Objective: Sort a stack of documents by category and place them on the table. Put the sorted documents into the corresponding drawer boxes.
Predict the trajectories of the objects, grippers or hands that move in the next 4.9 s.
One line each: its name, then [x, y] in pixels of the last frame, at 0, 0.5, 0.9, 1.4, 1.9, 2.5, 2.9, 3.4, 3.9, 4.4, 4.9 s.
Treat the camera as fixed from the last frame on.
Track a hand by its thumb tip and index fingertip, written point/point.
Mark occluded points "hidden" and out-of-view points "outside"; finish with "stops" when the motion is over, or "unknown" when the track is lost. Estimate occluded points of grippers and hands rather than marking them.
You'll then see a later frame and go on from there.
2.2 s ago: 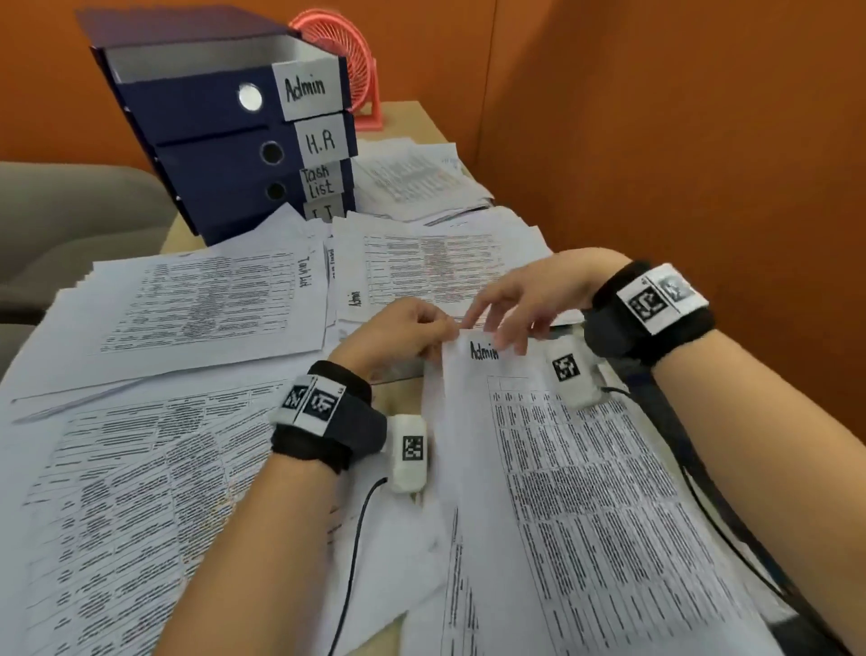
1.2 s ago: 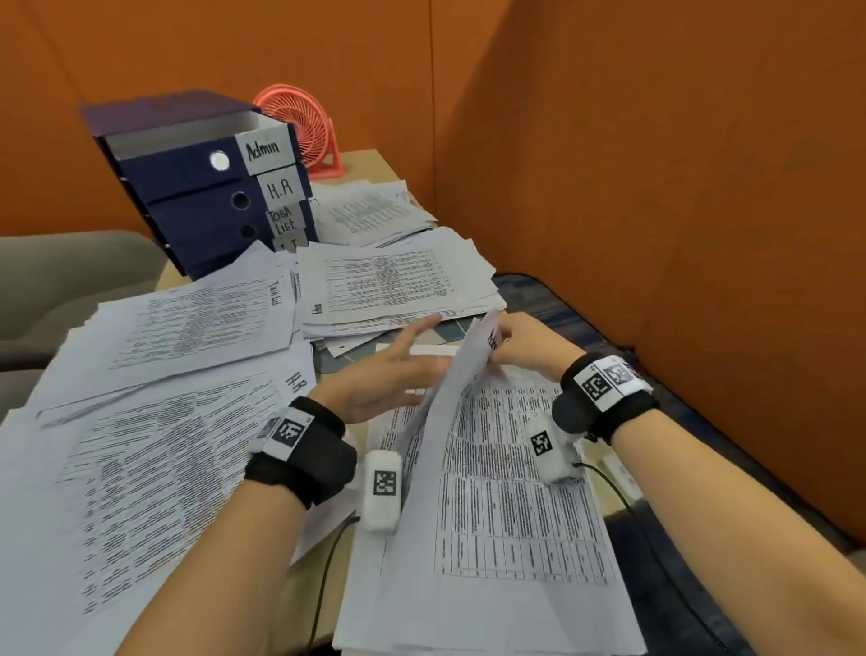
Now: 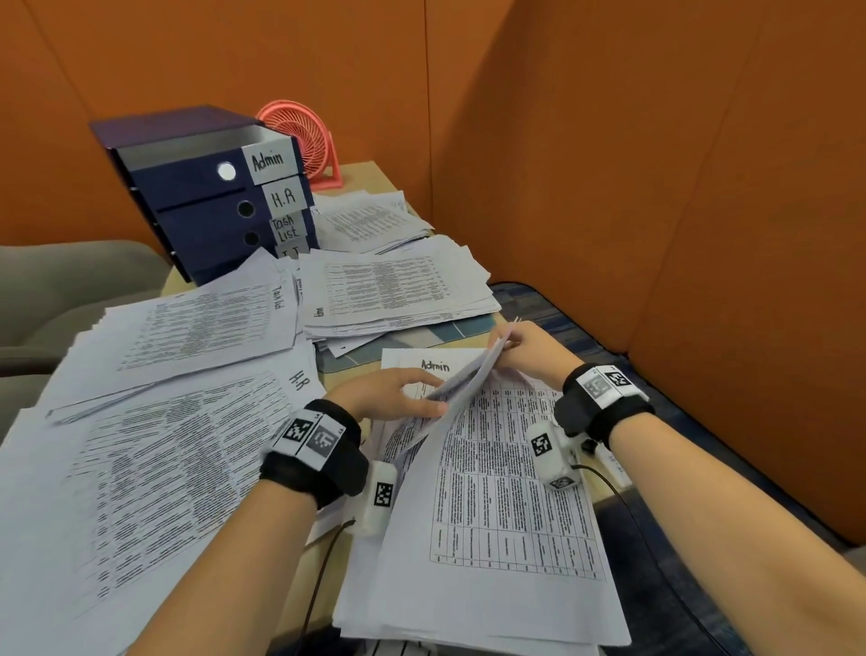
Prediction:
thin sheaf of Admin papers: [503, 480] [492, 444] [424, 301] [369, 284] [361, 290] [361, 290] [361, 290] [361, 290] hidden hidden hidden
stack of Admin papers: [365, 575] [365, 575] [365, 575] [365, 575] [481, 481] [482, 484] [489, 486] [478, 406] [371, 257] [368, 291] [368, 291]
loose stack of Admin papers: [390, 287] [390, 287] [390, 287] [390, 287] [390, 287] [390, 287] [390, 287] [390, 287] [390, 287] [390, 287] [467, 284]
left hand: [448, 407]/[442, 383] [422, 365]/[429, 341] [378, 292]/[372, 294] [376, 307]/[380, 307] [433, 422]/[451, 366] [417, 380]/[398, 397] [467, 413]/[475, 371] [411, 347]/[423, 328] [317, 268]/[303, 254] [294, 298]/[269, 308] [318, 315]/[295, 310]
right hand: [495, 361]/[494, 363] [474, 327]/[476, 296] [489, 290]/[484, 284] [460, 400]/[463, 341] [479, 375]/[467, 349] [503, 359]/[504, 362] [497, 363]/[497, 361] [505, 326]/[525, 302] [460, 298]/[456, 284] [479, 281]/[488, 284] [469, 273]/[505, 265]

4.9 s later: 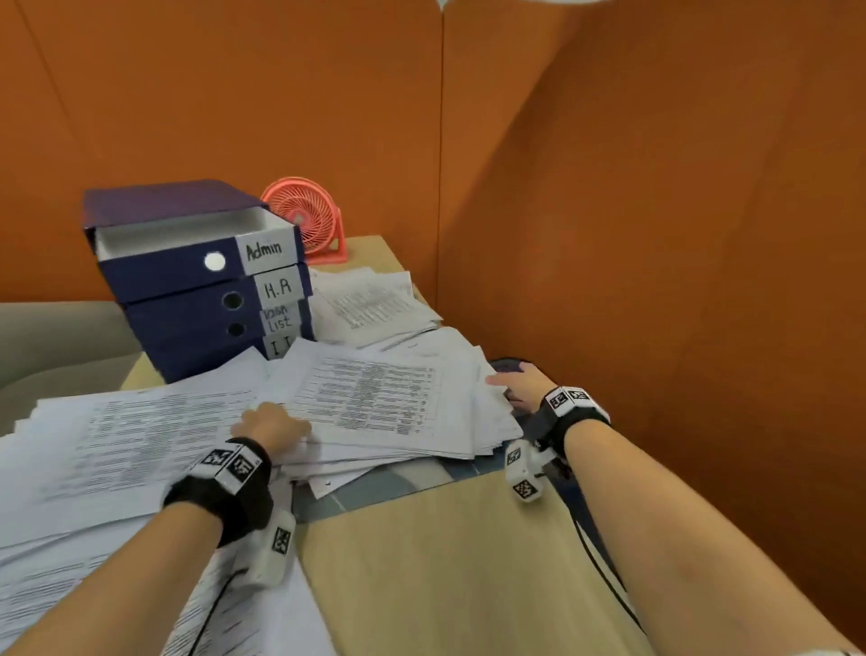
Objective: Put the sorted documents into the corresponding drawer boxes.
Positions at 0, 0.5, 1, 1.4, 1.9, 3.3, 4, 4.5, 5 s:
stack of Admin papers: [376, 396] [393, 396] [414, 425] [426, 444] [463, 399] [452, 357] [443, 371] [443, 371] [440, 347]
loose stack of Admin papers: [480, 392] [467, 384] [511, 405] [537, 431] [592, 408] outside stops
left hand: [303, 425]/[276, 415] [288, 436]/[284, 433] [286, 461]/[268, 451] [285, 463]/[274, 455] [422, 413]/[432, 421] [340, 307]/[312, 286] [363, 277]/[357, 252] [346, 283]/[333, 268] [352, 284]/[361, 265]
right hand: [483, 379]/[522, 367] [485, 416]/[496, 406] [510, 446]/[512, 430] [528, 445]/[532, 447] [542, 469]/[527, 436] [519, 357]/[512, 314] [520, 299]/[500, 290] [505, 281]/[499, 269] [490, 312]/[485, 286]

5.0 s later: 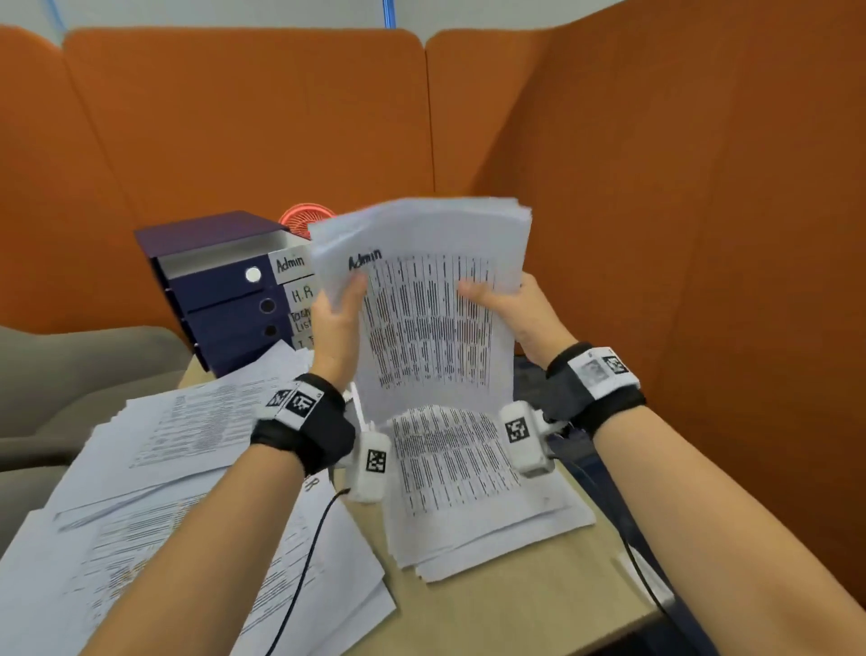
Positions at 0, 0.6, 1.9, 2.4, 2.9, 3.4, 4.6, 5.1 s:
stack of Admin papers: [428, 314] [414, 336] [423, 364] [426, 366] [427, 371] [423, 372] [275, 198] [230, 241]
left hand: [363, 273]/[369, 261] [316, 340]/[317, 326] [312, 349]/[290, 309] [318, 355]/[316, 329] [331, 379]/[321, 377] [329, 393]/[329, 386] [245, 171]/[264, 214] [313, 253]/[318, 268]
right hand: [463, 287]/[460, 270] [520, 339]/[516, 327] [498, 319]/[511, 293] [498, 330]/[512, 294] [495, 385]/[485, 363] [487, 398]/[489, 383] [448, 436]/[466, 413] [446, 436]/[463, 403]

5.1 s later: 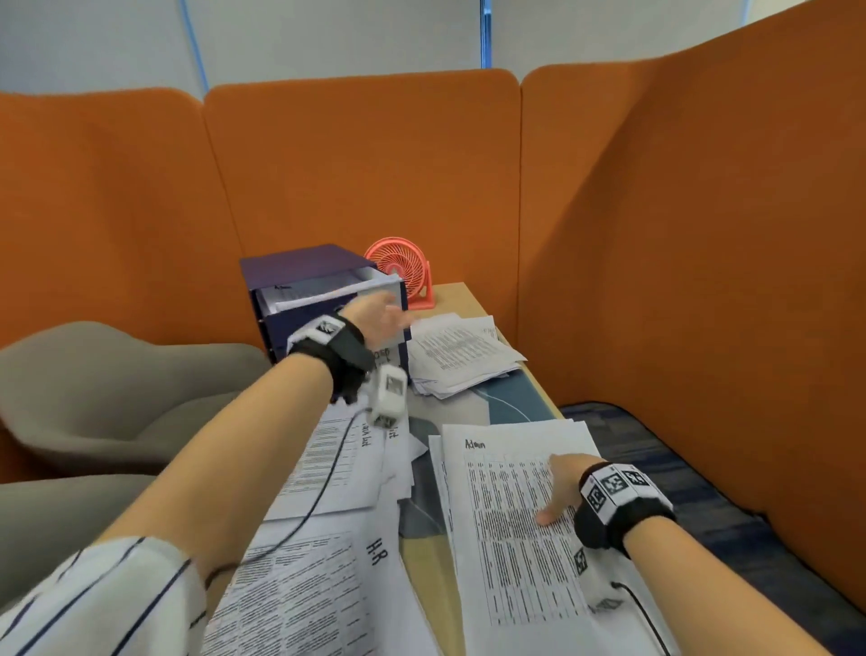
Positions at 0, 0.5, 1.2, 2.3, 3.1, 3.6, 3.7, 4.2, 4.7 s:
loose stack of Admin papers: [528, 534] [560, 545] [576, 543] [569, 390] [554, 408] [539, 400] [551, 400] [522, 380] [542, 426]
left hand: [403, 300]/[406, 314] [533, 512]/[502, 500] [477, 501]/[476, 501] [524, 317]/[513, 294] [489, 333]/[489, 325] [490, 362]/[489, 364] [474, 408]/[470, 424] [425, 375]/[426, 362] [418, 400]/[429, 387]
right hand: [533, 517]/[552, 475] [595, 512]/[625, 497] [636, 521]/[639, 523] [611, 347]/[614, 330] [618, 328]/[615, 334] [579, 384]/[585, 374] [603, 375]/[605, 377] [669, 414]/[659, 403] [655, 406]/[644, 390]

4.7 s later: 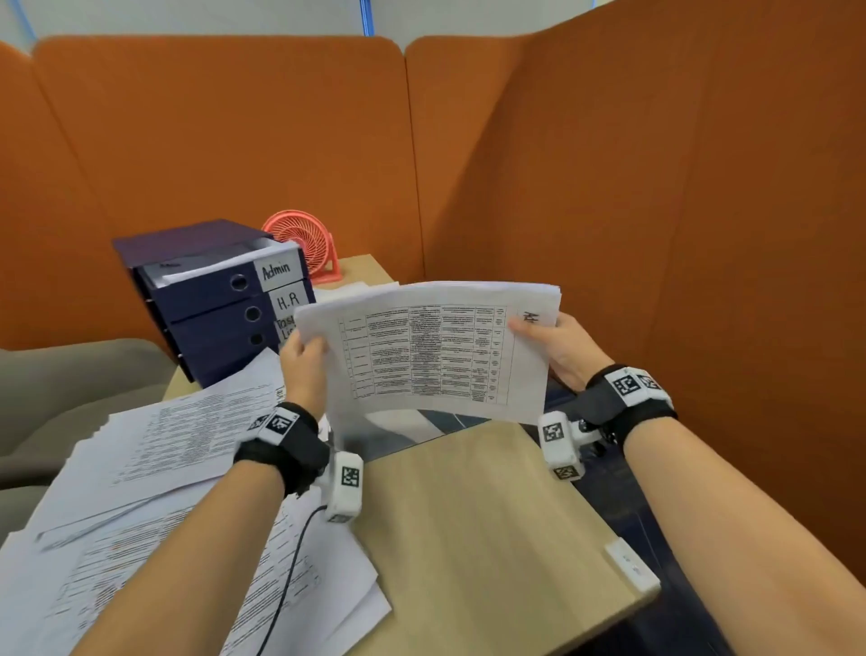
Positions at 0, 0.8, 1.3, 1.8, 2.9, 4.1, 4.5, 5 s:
loose stack of Admin papers: [430, 354] [419, 354] [281, 235] [183, 234] [190, 264] hidden hidden hidden
blue drawer labeled Admin: [231, 284] [231, 284] [231, 284] [231, 284] [216, 282] [171, 272] stops
left hand: [321, 348]/[330, 335] [320, 368]/[313, 369] [164, 269]/[174, 272] [158, 235]/[164, 229] [128, 253]/[134, 252] [87, 446]/[74, 469] [121, 450]/[73, 445] [302, 424]/[304, 392]
right hand: [511, 324]/[506, 316] [491, 356]/[491, 344] [397, 180]/[416, 156] [211, 241]/[191, 229] [225, 291]/[218, 288] [322, 361]/[342, 362] [319, 394]/[327, 388] [368, 355]/[385, 350]

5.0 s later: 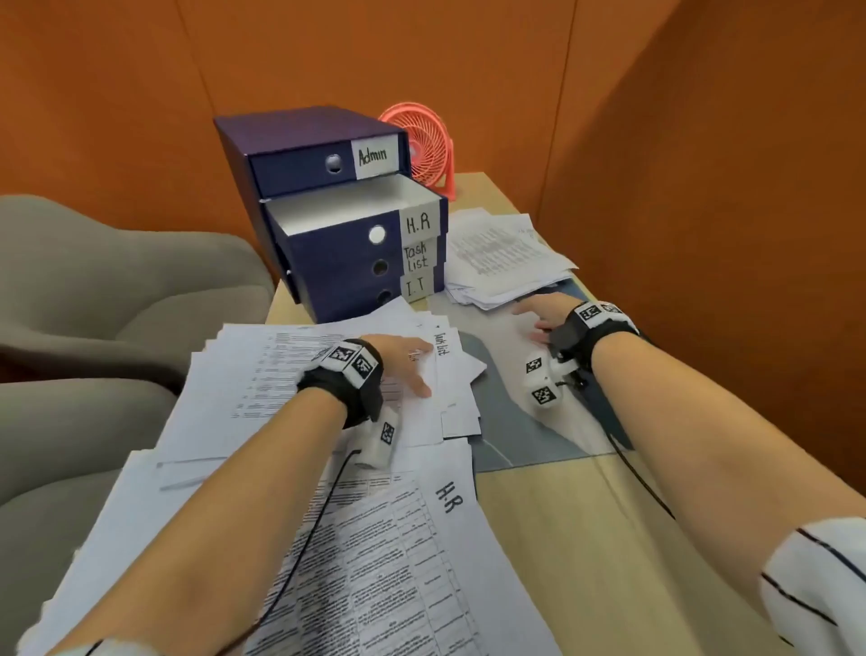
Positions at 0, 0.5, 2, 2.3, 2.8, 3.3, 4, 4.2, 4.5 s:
stack of H.R papers: [345, 568] [345, 568] [560, 521] [548, 518] [573, 348] [578, 459] [594, 401] [611, 372] [570, 398]
left hand: [430, 390]/[428, 345] [291, 382]/[280, 379] [391, 490]/[363, 464] [427, 524]/[411, 513] [400, 379]/[355, 328] [438, 429]/[451, 402] [495, 397]/[478, 377] [459, 375]/[419, 328] [470, 424]/[448, 389]
right hand: [512, 314]/[527, 308] [478, 417]/[490, 420] [715, 457]/[727, 449] [691, 537]/[662, 451] [795, 383]/[758, 337] [761, 384]/[736, 365] [774, 349]/[759, 342] [834, 346]/[788, 322] [737, 410]/[712, 384]

